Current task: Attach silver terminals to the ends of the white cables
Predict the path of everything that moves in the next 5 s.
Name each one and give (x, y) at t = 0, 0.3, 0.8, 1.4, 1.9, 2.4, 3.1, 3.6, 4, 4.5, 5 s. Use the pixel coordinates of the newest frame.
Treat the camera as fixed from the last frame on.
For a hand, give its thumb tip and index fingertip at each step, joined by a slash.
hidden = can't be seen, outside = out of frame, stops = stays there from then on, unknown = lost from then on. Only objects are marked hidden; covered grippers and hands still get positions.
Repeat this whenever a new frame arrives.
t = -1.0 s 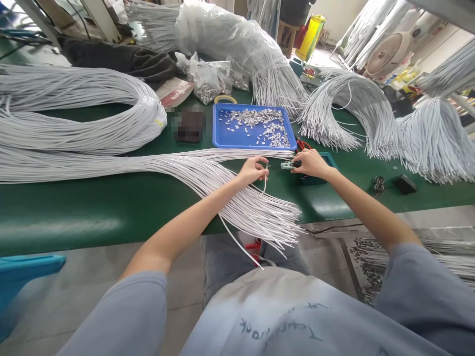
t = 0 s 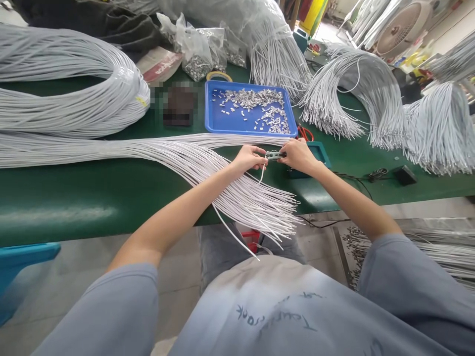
white cable: (263, 173) (262, 173) (262, 174) (256, 172) (225, 143) hidden hidden hidden hidden hidden hidden
white cable: hidden hidden hidden hidden hidden hidden (261, 160) (264, 163) (267, 166) (271, 171) (268, 170)
left hand: (268, 161)/(267, 155) (269, 162)/(267, 156) (268, 162)/(267, 154) (264, 164)/(259, 172) (228, 142)/(232, 146) (225, 146)/(230, 143) (258, 155)/(255, 156) unknown
right hand: (278, 158)/(279, 159) (277, 158)/(278, 154) (293, 143)/(292, 149) (263, 169)/(264, 178) (262, 170)/(259, 176) (262, 170)/(259, 175) (265, 177)/(264, 180) unknown

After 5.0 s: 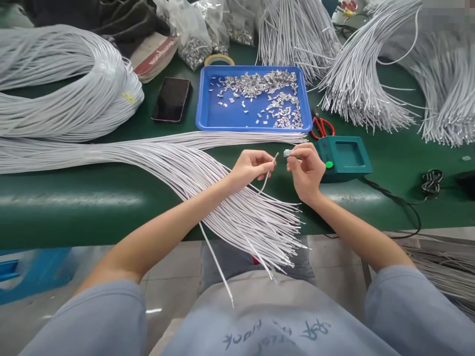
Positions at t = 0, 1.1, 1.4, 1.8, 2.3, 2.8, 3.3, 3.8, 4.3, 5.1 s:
right hand: (287, 157)/(286, 158) (276, 160)/(274, 158) (279, 158)/(278, 151) (275, 158)/(278, 145) (277, 160)/(277, 146) (278, 161)/(276, 149) (276, 161)/(270, 156) (275, 162)/(277, 162) (275, 161)/(278, 153) (280, 157)/(277, 147)

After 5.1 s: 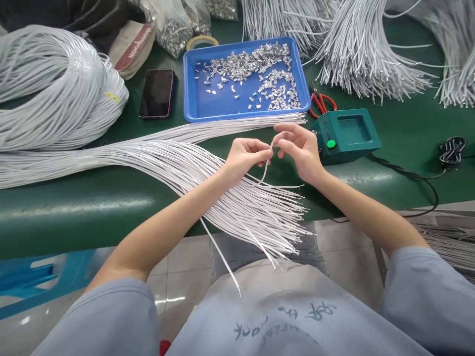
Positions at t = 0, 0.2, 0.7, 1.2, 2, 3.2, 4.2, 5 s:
pale green clip: hidden hidden (288, 137) hidden hidden (293, 136) (276, 144) (287, 139)
left hand: (281, 153)/(273, 154) (281, 155)/(273, 155) (271, 154)/(270, 161) (270, 154)/(267, 156) (270, 157)/(270, 158) (266, 156)/(266, 145) stops
right hand: (275, 141)/(272, 131) (270, 146)/(271, 133) (269, 157)/(277, 151) (277, 151)/(265, 140) (270, 149)/(272, 156) (299, 143)/(299, 132) (285, 145)/(286, 146) (305, 126)/(293, 123)

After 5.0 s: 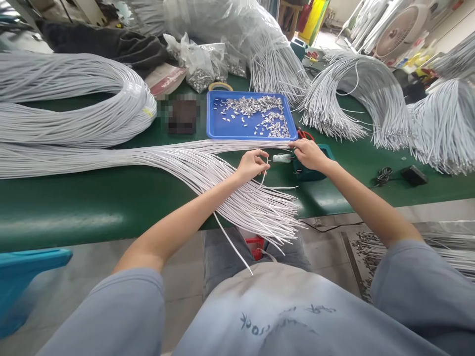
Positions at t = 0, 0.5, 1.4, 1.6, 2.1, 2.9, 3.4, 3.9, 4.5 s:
white cable: (264, 176) (274, 192) (234, 148) hidden hidden hidden hidden hidden hidden
white cable: hidden hidden hidden hidden (240, 152) (266, 173) (270, 175) (269, 175) (272, 178)
left hand: (270, 166)/(270, 159) (278, 193)/(278, 195) (241, 153)/(239, 153) (242, 154)/(239, 152) (239, 151)/(241, 154) (278, 156)/(272, 163) (279, 164)/(274, 164) (280, 163)/(274, 165) (278, 169)/(277, 167)
right hand: (295, 149)/(286, 147) (270, 166)/(261, 171) (263, 182)/(255, 186) (262, 182)/(254, 186) (261, 182)/(254, 186) (274, 157)/(270, 148) (273, 158)/(271, 150) (277, 153)/(276, 151) (274, 159)/(278, 155)

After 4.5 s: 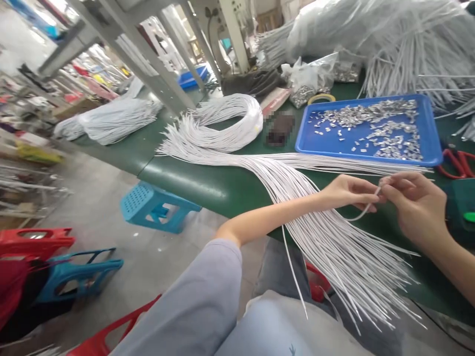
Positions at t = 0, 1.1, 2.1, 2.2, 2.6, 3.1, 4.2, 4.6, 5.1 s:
white cable: (367, 209) (361, 204) (361, 203) (360, 203) (362, 203) (360, 206) (359, 207) (355, 198) (355, 202)
left hand: (382, 201)/(380, 197) (391, 190)/(375, 190) (393, 196)/(372, 190) (391, 192)/(371, 187) (389, 188)/(375, 189) (391, 189)/(374, 190) (393, 194)/(371, 192) (370, 185)/(365, 190) (377, 186)/(368, 190)
right hand: (378, 185)/(387, 181) (377, 182)/(371, 170) (375, 181)/(381, 170) (376, 181)/(381, 171) (385, 176)/(384, 164) (378, 177)/(378, 167) (375, 179)/(375, 169) (375, 186)/(378, 177) (379, 180)/(367, 174)

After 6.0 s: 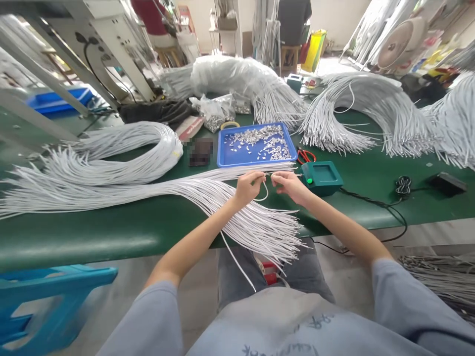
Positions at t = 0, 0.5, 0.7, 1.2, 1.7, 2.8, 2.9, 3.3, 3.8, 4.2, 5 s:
white cable: (266, 192) (274, 195) (274, 194) (274, 195) (275, 195) (271, 209) (266, 196) (253, 174) hidden hidden hidden
white cable: hidden hidden hidden hidden hidden hidden hidden hidden (255, 194) (268, 191) (269, 190)
left hand: (265, 177)/(266, 178) (280, 181)/(279, 175) (279, 180)/(278, 174) (278, 182)/(278, 176) (277, 182)/(278, 175) (290, 210)/(288, 213) (279, 191)/(278, 195) (256, 176)/(259, 180) (292, 209)/(291, 212) (274, 173)/(274, 176) (275, 174)/(274, 179)
right hand: (272, 176)/(272, 180) (290, 180)/(292, 178) (291, 179)/(294, 178) (292, 178)/(293, 178) (291, 170)/(292, 166) (254, 201)/(252, 197) unknown

